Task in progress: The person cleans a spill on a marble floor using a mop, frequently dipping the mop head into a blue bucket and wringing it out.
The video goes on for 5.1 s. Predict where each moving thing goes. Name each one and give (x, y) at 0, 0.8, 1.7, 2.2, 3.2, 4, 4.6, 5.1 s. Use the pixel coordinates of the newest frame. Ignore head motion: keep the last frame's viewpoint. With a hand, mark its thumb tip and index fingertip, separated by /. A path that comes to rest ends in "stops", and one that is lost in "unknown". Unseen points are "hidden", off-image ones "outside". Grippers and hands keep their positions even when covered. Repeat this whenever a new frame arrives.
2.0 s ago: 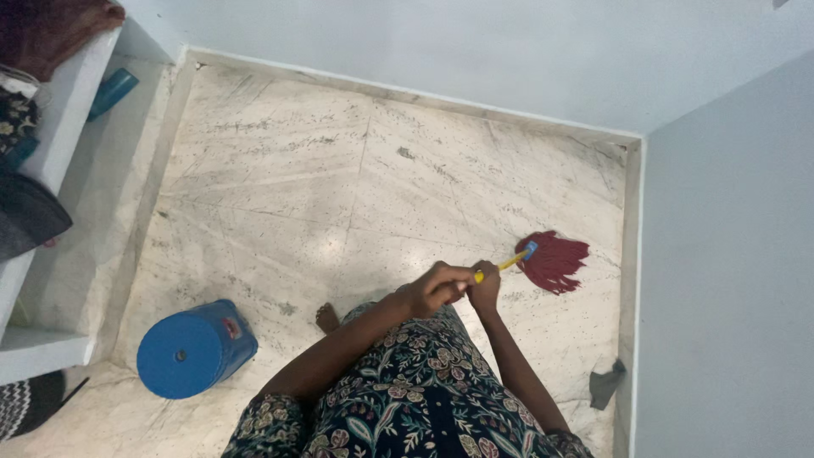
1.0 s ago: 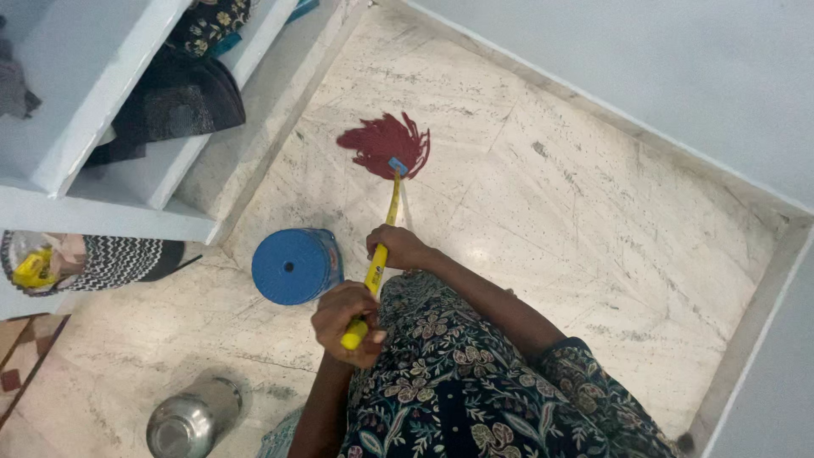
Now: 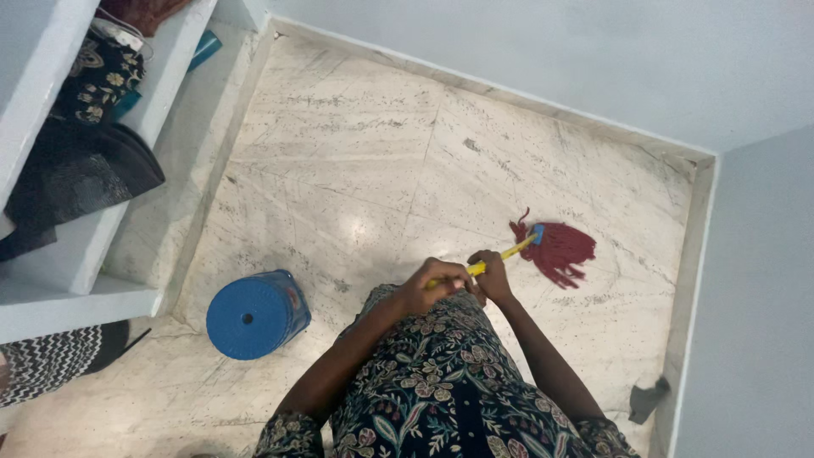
mop with yellow handle and red strings: (509, 253) (343, 260) (612, 307) (488, 226) (427, 188) (579, 326) (439, 213) (398, 191)
left hand: (459, 284)/(468, 292) (269, 369)/(265, 351) (576, 322)/(583, 322) (402, 246)/(414, 244) (381, 250)/(390, 248) (541, 275)/(538, 290) (328, 266)/(343, 270) (323, 285)/(331, 272)
right hand: (476, 270)/(472, 260) (334, 305)/(321, 292) (553, 308)/(563, 298) (439, 242)/(437, 231) (409, 215)/(402, 209) (530, 302)/(531, 299) (392, 251)/(389, 242) (365, 236)/(361, 228)

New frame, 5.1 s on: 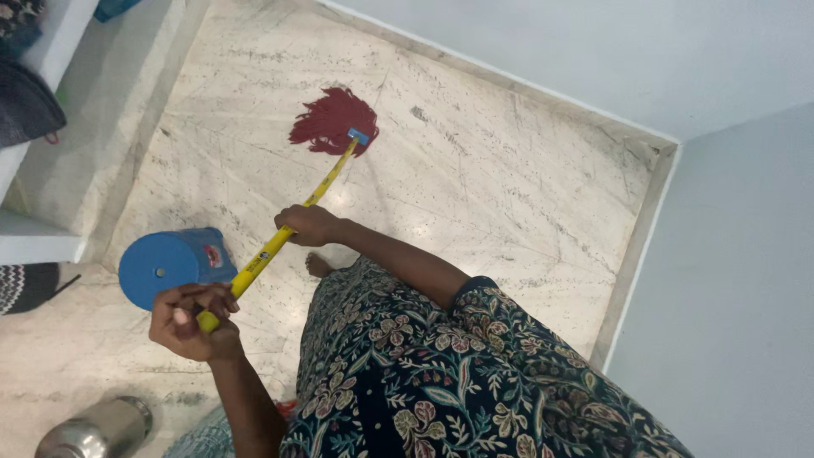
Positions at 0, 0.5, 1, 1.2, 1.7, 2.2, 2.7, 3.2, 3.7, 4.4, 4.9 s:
mop with yellow handle and red strings: (313, 200) (518, 199) (520, 253) (440, 230) (236, 192) (411, 245) (494, 304) (313, 254) (288, 240) (548, 317) (420, 238)
left hand: (179, 308)/(202, 290) (441, 210)/(447, 220) (439, 229)/(439, 243) (306, 207)/(323, 225) (121, 274)/(137, 273) (337, 264)/(344, 263) (426, 294)/(428, 299) (1, 333)/(84, 283) (114, 263)/(113, 267) (510, 307)/(513, 305) (304, 228)/(312, 228)
right hand: (288, 241)/(285, 233) (467, 210)/(477, 193) (464, 250)/(473, 231) (383, 239)/(390, 204) (246, 224)/(234, 214) (392, 248)/(400, 242) (447, 291)/(452, 281) (275, 289)/(277, 274) (271, 270)/(272, 254) (510, 307)/(527, 299) (373, 254)/(385, 230)

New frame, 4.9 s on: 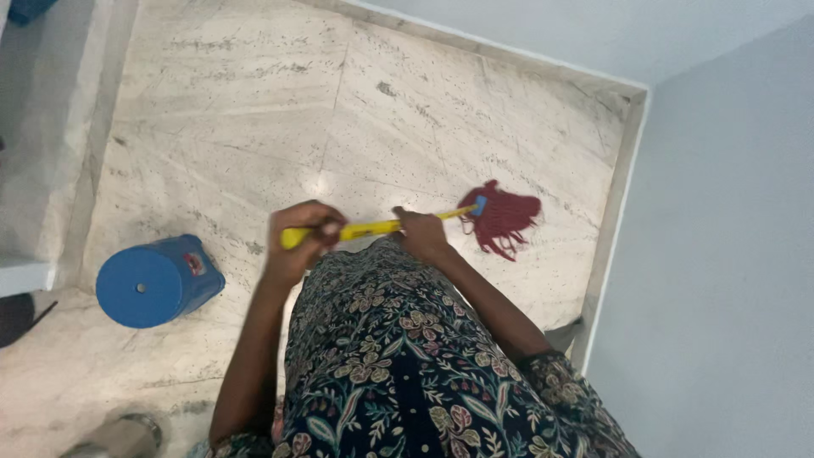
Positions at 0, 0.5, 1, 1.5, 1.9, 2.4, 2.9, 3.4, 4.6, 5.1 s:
mop with yellow handle and red strings: (440, 216) (241, 226) (353, 189) (529, 253) (469, 231) (250, 140) (139, 175) (349, 190) (69, 170) (132, 148)
left hand: (335, 222)/(343, 221) (102, 383)/(128, 356) (251, 230)/(250, 228) (477, 241)/(471, 246) (405, 233)/(397, 240) (221, 217)/(220, 223) (54, 250)/(45, 238) (311, 255)/(317, 245) outside (230, 205)/(189, 155)
right hand: (389, 238)/(396, 212) (247, 277)/(238, 263) (330, 209)/(329, 199) (488, 244)/(492, 243) (427, 220)/(435, 228) (257, 180)/(258, 169) (183, 223)/(174, 207) (341, 225)/(351, 209) (108, 261)/(56, 219) (201, 192)/(219, 195)

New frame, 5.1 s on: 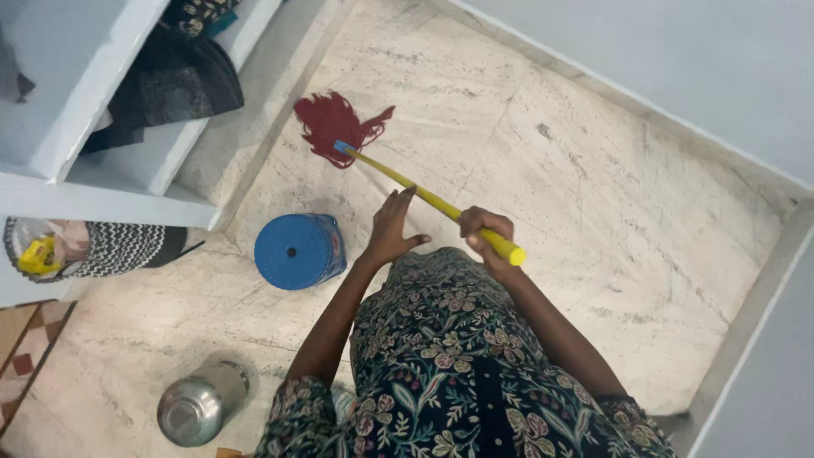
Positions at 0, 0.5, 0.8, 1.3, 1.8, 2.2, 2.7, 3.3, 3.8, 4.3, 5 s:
mop with yellow handle and red strings: (415, 188) (523, 254) (530, 259) (391, 178) (385, 196) (511, 208) (560, 258) (421, 195) (372, 200) (554, 257) (542, 180)
left hand: (431, 239)/(410, 187) (555, 317)/(551, 300) (558, 317)/(550, 302) (438, 201)/(425, 202) (435, 210)/(437, 206) (531, 255)/(537, 253) (558, 306)/(563, 300) (455, 224)/(454, 219) (415, 217)/(413, 218) (571, 313)/(581, 303) (559, 246)/(560, 230)
right hand: (463, 241)/(468, 244) outside/(697, 425) outside/(694, 423) (513, 241)/(489, 238) (516, 255)/(492, 249) (579, 346)/(559, 337) (636, 413)/(615, 387) (531, 292)/(513, 276) (478, 268)/(461, 269) (719, 439)/(676, 412) (653, 327)/(638, 308)

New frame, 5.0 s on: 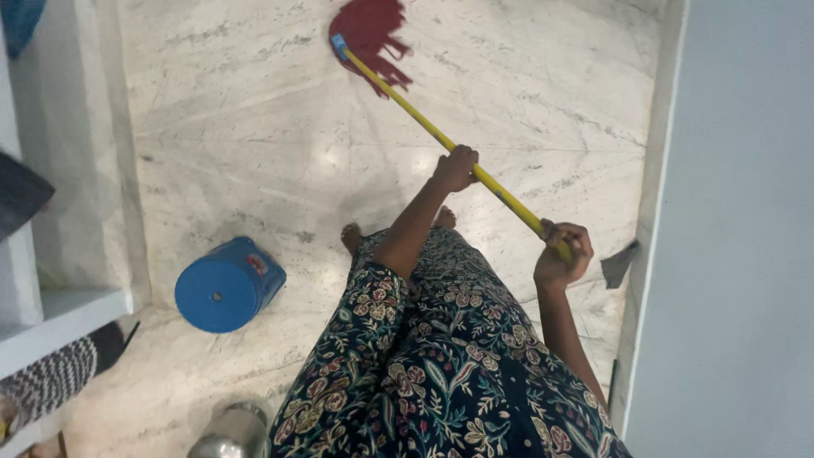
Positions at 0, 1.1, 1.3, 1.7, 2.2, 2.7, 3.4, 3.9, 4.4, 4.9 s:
mop with yellow handle and red strings: (432, 130) (238, 228) (285, 170) (458, 145) (531, 215) (361, 108) (252, 224) (424, 161) (499, 182) (316, 152)
left hand: (479, 179)/(474, 163) (292, 207)/(280, 204) (338, 170)/(324, 162) (470, 190)/(472, 177) (537, 266)/(541, 252) (409, 140)/(403, 120) (319, 211)/(301, 190) (454, 199)/(462, 183) (514, 223)/(516, 211) (373, 171)/(368, 162)
right hand: (582, 244)/(564, 230) (350, 286)/(338, 286) (385, 268)/(373, 262) (503, 278)/(493, 273) (633, 370)/(629, 340) (484, 174)/(469, 160) (384, 215)/(362, 216) (525, 276)/(510, 262) (607, 303)/(599, 276) (462, 225)/(435, 215)

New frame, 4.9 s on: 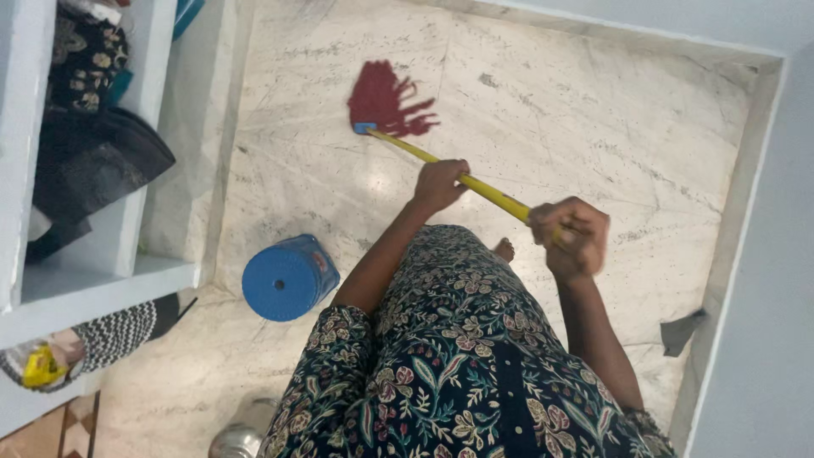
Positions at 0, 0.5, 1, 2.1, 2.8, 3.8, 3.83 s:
mop with yellow handle and red strings: (430, 159) (327, 202) (546, 234) (439, 215) (379, 234) (514, 180) (513, 180)
left hand: (467, 186)/(464, 177) (380, 198)/(372, 197) (622, 294)/(644, 257) (587, 337)/(645, 307) (458, 254)/(441, 251) (470, 266)/(467, 243) (465, 269)/(465, 245)
right hand: (573, 237)/(546, 224) (440, 212)/(424, 218) outside/(800, 378) (632, 285)/(596, 273) (503, 323)/(489, 317) (512, 238)/(526, 214) (500, 236)/(514, 205)

